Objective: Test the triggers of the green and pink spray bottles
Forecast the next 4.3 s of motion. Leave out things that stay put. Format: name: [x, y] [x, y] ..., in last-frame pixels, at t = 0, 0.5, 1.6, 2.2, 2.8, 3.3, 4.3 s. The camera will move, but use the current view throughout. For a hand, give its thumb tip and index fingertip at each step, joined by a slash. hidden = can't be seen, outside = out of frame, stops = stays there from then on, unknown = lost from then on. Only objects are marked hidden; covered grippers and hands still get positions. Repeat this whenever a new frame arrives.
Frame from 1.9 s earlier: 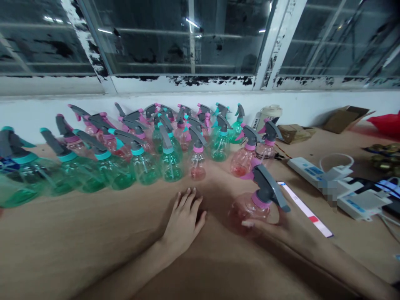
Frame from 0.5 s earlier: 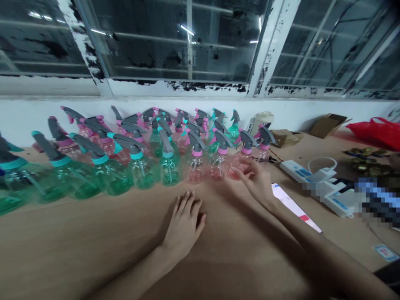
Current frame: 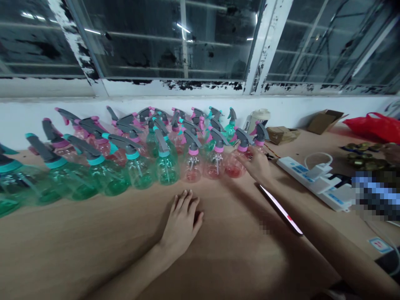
pink spray bottle: [238, 157] [253, 174] [252, 203] [241, 199] [226, 193] [229, 195] [234, 197]
right hand: [237, 154]/[242, 150] [256, 171]/[258, 167] [246, 202]/[241, 173] [235, 190]/[238, 192] [223, 186]/[230, 189] [220, 180]/[223, 185] [223, 184]/[226, 187]

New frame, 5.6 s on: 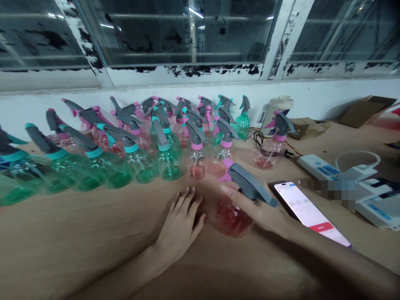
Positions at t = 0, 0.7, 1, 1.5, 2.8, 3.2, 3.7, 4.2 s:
right hand: [225, 187]/[233, 195] [220, 188]/[228, 190] [223, 188]/[230, 189] [223, 189]/[238, 197] [223, 185]/[239, 197] [227, 185]/[233, 191] [228, 186]/[232, 195] [227, 185]/[227, 187]

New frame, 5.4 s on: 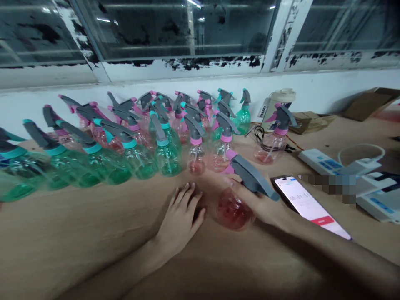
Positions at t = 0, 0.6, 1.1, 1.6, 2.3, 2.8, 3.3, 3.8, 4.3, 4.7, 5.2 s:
pink spray bottle: [240, 198] [240, 199] [241, 203] [241, 201] [242, 200] [259, 160] [250, 146] stops
pink spray bottle: [274, 142] [274, 142] [274, 142] [274, 142] [274, 142] [274, 142] [274, 142] [287, 162] [310, 198] [284, 227] [280, 227]
right hand: [226, 181]/[229, 182] [226, 182]/[242, 194] [219, 189]/[234, 194] unknown

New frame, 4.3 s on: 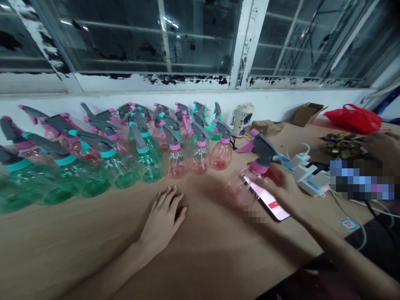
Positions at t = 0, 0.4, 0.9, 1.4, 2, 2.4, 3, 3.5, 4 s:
pink spray bottle: [249, 179] [233, 198] [231, 199] [221, 199] [207, 200] stops
right hand: [253, 176]/[251, 168] [230, 203]/[232, 184] [227, 184]/[235, 190] unknown

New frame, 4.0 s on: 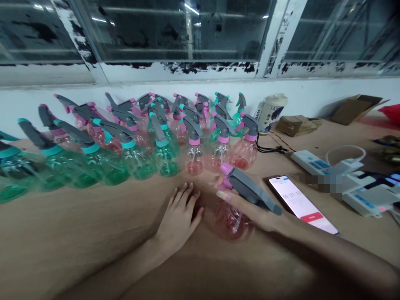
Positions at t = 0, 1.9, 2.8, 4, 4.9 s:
pink spray bottle: [238, 209] [237, 209] [285, 138] [268, 151] [268, 151]
left hand: [200, 207]/[199, 193] [200, 207]/[199, 194] [200, 207]/[199, 194] [195, 246]/[200, 226] unknown
right hand: [219, 194]/[223, 194] [218, 224]/[220, 176] [288, 130]/[288, 133] [293, 161]/[293, 155] unknown

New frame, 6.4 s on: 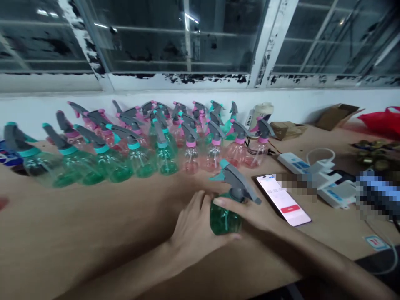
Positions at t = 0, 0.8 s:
green spray bottle: [228, 208] [219, 194]
left hand: [235, 237]/[216, 203] [197, 213]/[200, 204]
right hand: [215, 199]/[218, 187] [212, 192]/[204, 177]

